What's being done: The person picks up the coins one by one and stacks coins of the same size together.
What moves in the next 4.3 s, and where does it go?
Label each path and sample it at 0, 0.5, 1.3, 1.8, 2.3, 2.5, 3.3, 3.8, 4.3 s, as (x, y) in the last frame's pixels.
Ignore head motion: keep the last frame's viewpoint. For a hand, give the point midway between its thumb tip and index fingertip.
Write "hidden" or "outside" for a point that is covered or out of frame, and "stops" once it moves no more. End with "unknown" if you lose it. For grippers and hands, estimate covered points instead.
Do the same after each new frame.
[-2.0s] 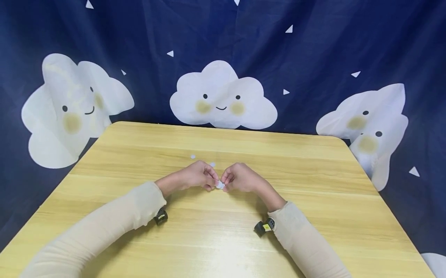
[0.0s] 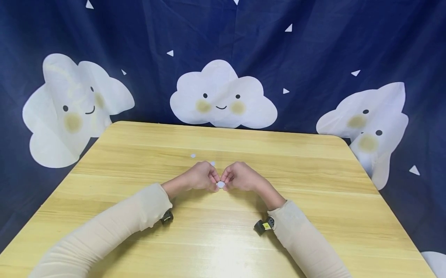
left hand: (216, 188) (216, 188) (217, 188) (213, 184) (202, 177) (197, 175) (192, 173) (190, 176) (193, 180)

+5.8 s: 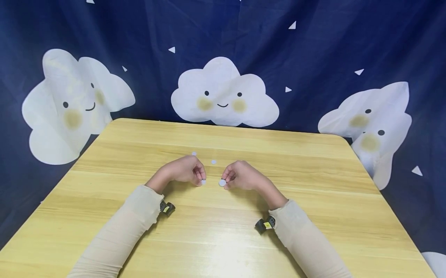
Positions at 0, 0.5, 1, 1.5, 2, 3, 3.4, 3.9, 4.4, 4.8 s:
small silver coin: (213, 162) (213, 162) (213, 162) (213, 162) (213, 162) (213, 161) (215, 161) (213, 168) (210, 176) (207, 180)
right hand: (223, 186) (223, 184) (221, 171) (217, 165) (212, 163) (212, 162) (215, 161) (213, 168) (210, 175) (207, 178)

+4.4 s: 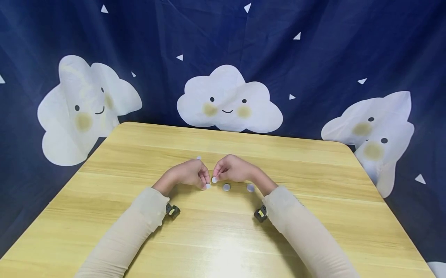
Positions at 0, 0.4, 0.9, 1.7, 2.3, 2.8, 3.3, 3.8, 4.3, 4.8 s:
small silver coin: (215, 180) (212, 183) (210, 185) stops
left hand: (205, 188) (204, 187) (203, 187) (203, 188) (203, 188) (202, 187) (202, 187) (192, 173) (192, 161) (196, 159)
right hand: (215, 178) (212, 182) (211, 184) (210, 184) (210, 183) (209, 187) stops

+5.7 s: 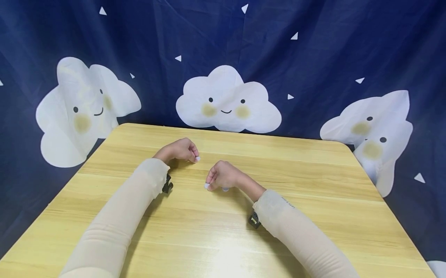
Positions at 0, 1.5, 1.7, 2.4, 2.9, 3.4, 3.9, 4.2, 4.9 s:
small silver coin: (198, 158) (201, 165) (201, 165) (202, 165) (202, 167) (203, 175) (204, 182) (205, 184) (207, 185)
left hand: (194, 160) (200, 165) (200, 166) (200, 166) (198, 167) (197, 176) (199, 183) (202, 185) (202, 186)

